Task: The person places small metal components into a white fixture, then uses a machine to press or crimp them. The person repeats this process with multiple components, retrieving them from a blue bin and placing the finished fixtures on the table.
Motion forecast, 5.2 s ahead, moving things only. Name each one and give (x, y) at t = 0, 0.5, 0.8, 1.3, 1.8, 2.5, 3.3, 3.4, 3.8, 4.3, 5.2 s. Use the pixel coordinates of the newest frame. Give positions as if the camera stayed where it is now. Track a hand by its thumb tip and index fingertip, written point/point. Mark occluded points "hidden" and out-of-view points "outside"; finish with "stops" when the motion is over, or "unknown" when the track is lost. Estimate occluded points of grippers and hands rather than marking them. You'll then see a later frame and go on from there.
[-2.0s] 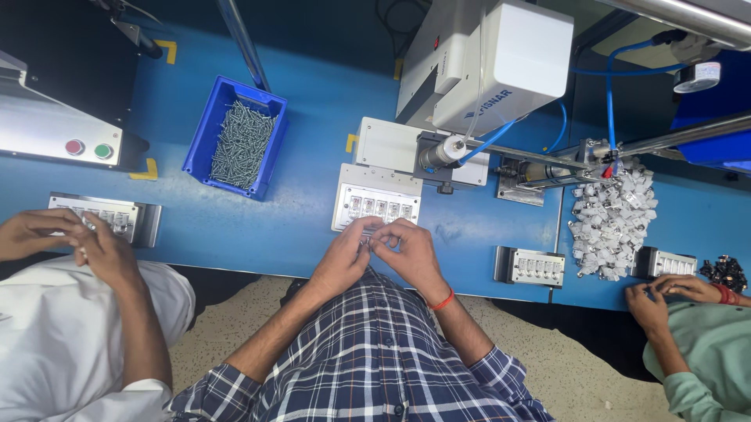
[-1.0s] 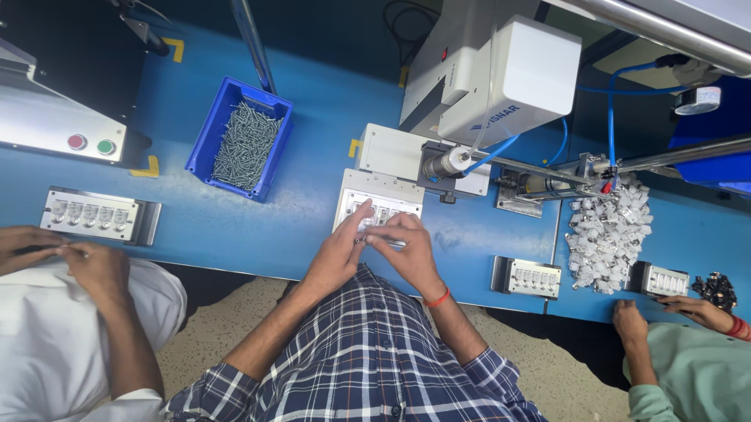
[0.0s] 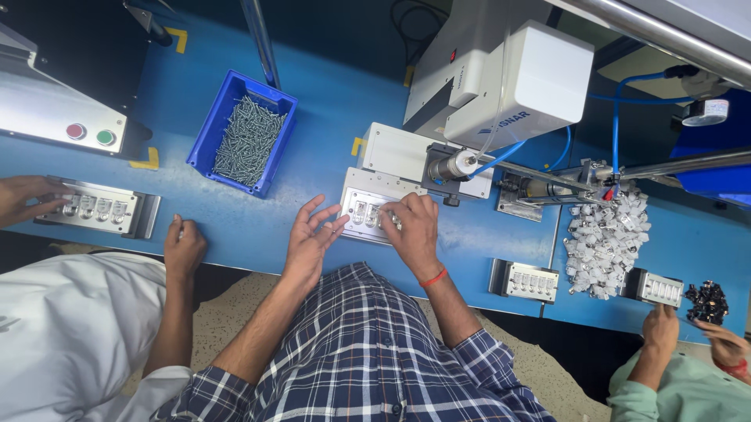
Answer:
white five-slot fixture: (379, 216) (379, 216) (379, 216) (379, 216) (377, 216) (279, 177) (240, 131) stops
white five-slot fixture: (532, 282) (532, 282) (532, 282) (532, 282) (532, 282) (532, 282) (530, 284) (528, 284) (512, 280) (382, 219) (378, 217)
bunch of small metal springs: (383, 212) (375, 209) (354, 230) (363, 207) hidden hidden hidden hidden hidden hidden hidden
left hand: (328, 224)/(322, 197) (329, 219)/(325, 196) (349, 221)/(354, 202) (330, 218)/(330, 204) (325, 225)/(326, 212) (270, 183)/(272, 173) (227, 120)/(229, 117) (225, 121)/(231, 124) (256, 189)/(251, 185) (324, 203)/(339, 196) (331, 212)/(331, 202)
right hand: (381, 216)/(384, 210) (376, 212)/(377, 208) (358, 237)/(357, 223) (366, 211)/(368, 205) (373, 243)/(380, 194) (311, 250)/(313, 199) (523, 301)/(534, 255) (516, 302)/(517, 256) (492, 291)/(502, 254) (368, 234)/(372, 189) (362, 242)/(367, 192)

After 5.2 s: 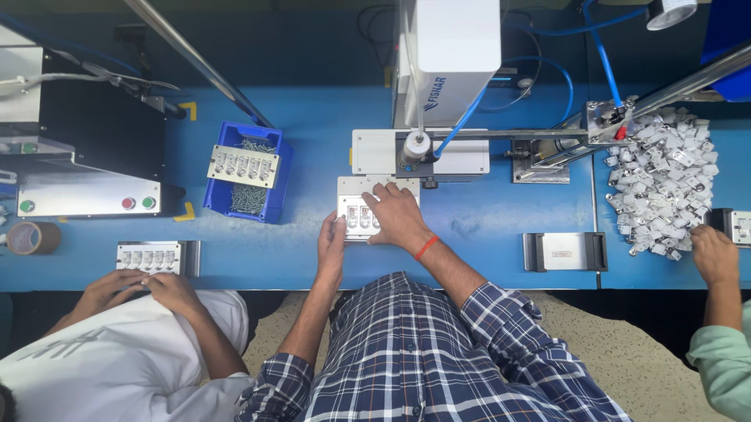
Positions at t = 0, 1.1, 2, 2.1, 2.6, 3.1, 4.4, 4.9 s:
left hand: (341, 221)/(343, 212) (333, 283)/(330, 275) (270, 198)/(251, 178) (255, 194)/(253, 180) (258, 188)/(258, 182) (277, 192)/(260, 177) (247, 173)/(253, 169) (254, 182)/(256, 175)
right hand: (373, 242)/(366, 195) (453, 83)/(452, 63) (452, 242)/(445, 239) stops

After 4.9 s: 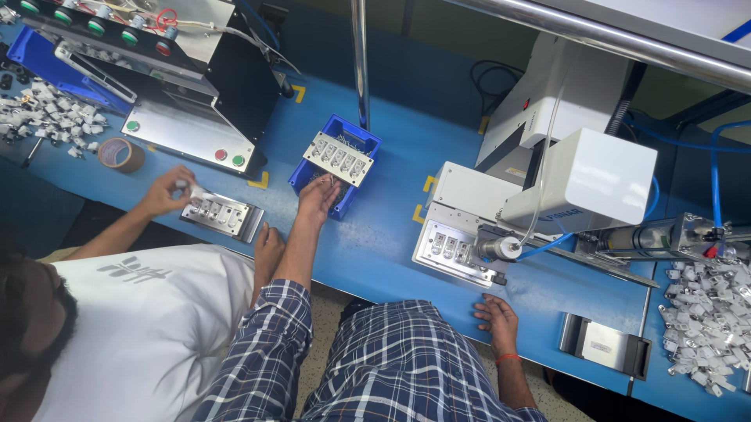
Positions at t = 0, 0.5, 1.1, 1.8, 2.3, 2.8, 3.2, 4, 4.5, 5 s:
bunch of small metal springs: (330, 184) (325, 197) (418, 277) (441, 298) (419, 286) (421, 284) (461, 310) (434, 295) (435, 289) (436, 286)
left hand: (331, 176)/(333, 170) (326, 185)/(328, 178) (414, 269)/(426, 266) (437, 299)/(444, 292) (426, 282)/(431, 273) (426, 281)/(434, 275) (456, 312)/(467, 300) (434, 293)/(446, 282) (435, 289)/(443, 278) (436, 287)/(441, 273)
right hand: (489, 299)/(483, 295) (489, 304)/(484, 297) (447, 306)/(449, 290) (444, 308)/(445, 290) (510, 280)/(513, 276) (506, 269)/(508, 266) (474, 314)/(472, 301) (502, 273)/(503, 268) (514, 269)/(517, 266) (511, 270)/(515, 265)

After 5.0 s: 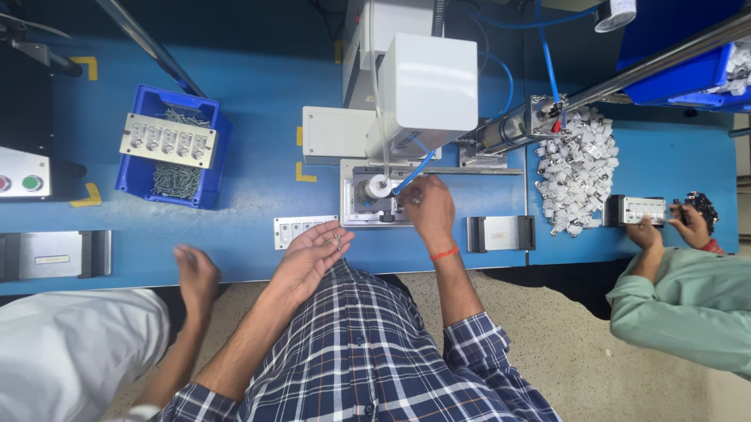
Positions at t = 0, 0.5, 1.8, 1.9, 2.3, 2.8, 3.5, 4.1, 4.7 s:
bunch of small metal springs: (336, 240) (342, 243) (328, 240) (328, 239) (324, 239) (338, 234) (313, 234) (331, 217) (331, 197)
left hand: (335, 242)/(338, 225) (343, 243)/(347, 227) (336, 235)/(334, 231) (333, 236)/(332, 230) (328, 235)/(328, 228) (335, 230)/(336, 225) (306, 229)/(316, 215) (324, 225)/(328, 209) (306, 225)/(313, 216)
right hand: (403, 198)/(406, 191) (350, 254)/(352, 244) (359, 203)/(360, 201) (356, 201)/(358, 199) (350, 198)/(355, 196) (343, 238)/(340, 228) (341, 200)/(343, 195) (340, 219)/(338, 208) (330, 198)/(333, 190)

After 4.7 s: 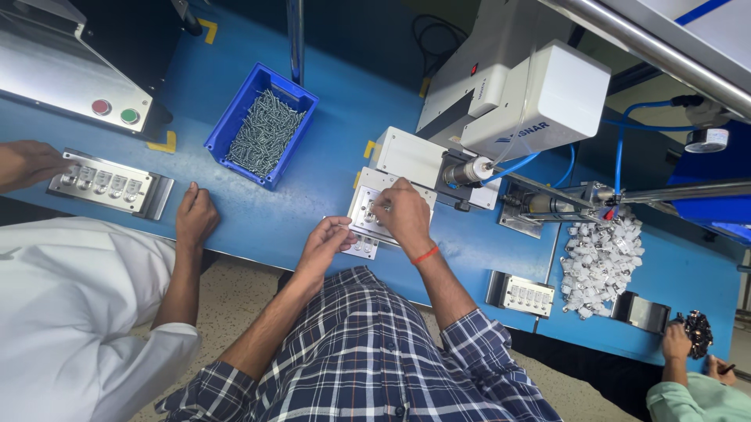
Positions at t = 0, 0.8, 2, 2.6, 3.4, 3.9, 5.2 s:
white five-slot fixture: (388, 215) (386, 214) (250, 134) (258, 121) stops
white five-slot fixture: (529, 297) (529, 297) (529, 297) (529, 297) (493, 280) (387, 222) (387, 221)
white five-slot fixture: (350, 240) (350, 240) (340, 238) (477, 249) (533, 256) stops
left hand: (344, 228)/(351, 222) (358, 238)/(355, 230) (240, 132)/(243, 126) (207, 125)/(205, 136) (338, 219)/(332, 203) (340, 217)/(332, 204) (305, 246)/(302, 233)
right hand: (374, 211)/(379, 204) (391, 238)/(396, 196) (348, 265)/(351, 236) (481, 261)/(478, 247) (473, 294)/(487, 256) (373, 243)/(382, 202) (475, 127)/(477, 114)

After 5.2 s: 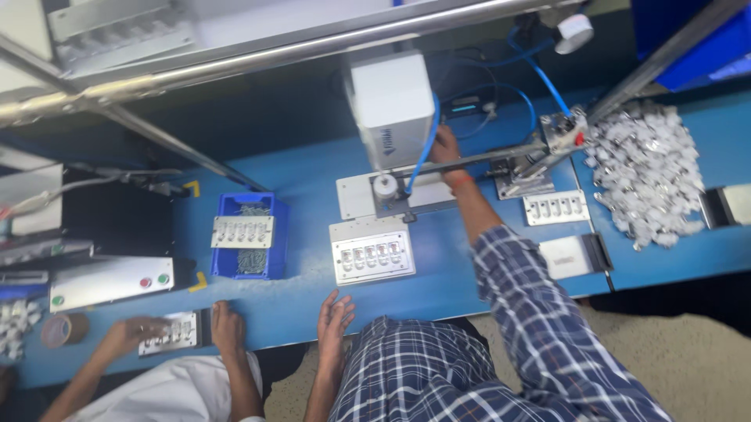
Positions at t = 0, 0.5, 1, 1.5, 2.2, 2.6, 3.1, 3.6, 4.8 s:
left hand: (339, 303)/(337, 292) (260, 267)/(251, 259) (284, 247)/(269, 226) (264, 238)/(266, 233) (262, 237)/(262, 234) (267, 239)/(264, 234) (265, 244)/(261, 241) (251, 253)/(258, 246) (254, 257)/(259, 249)
right hand: (421, 128)/(416, 117) (440, 289)/(443, 258) (440, 288)/(444, 252) (441, 288)/(445, 252) (441, 290)/(446, 254) (442, 289)/(446, 253) (442, 289)/(446, 252) (441, 289)/(448, 255) (440, 294)/(445, 260)

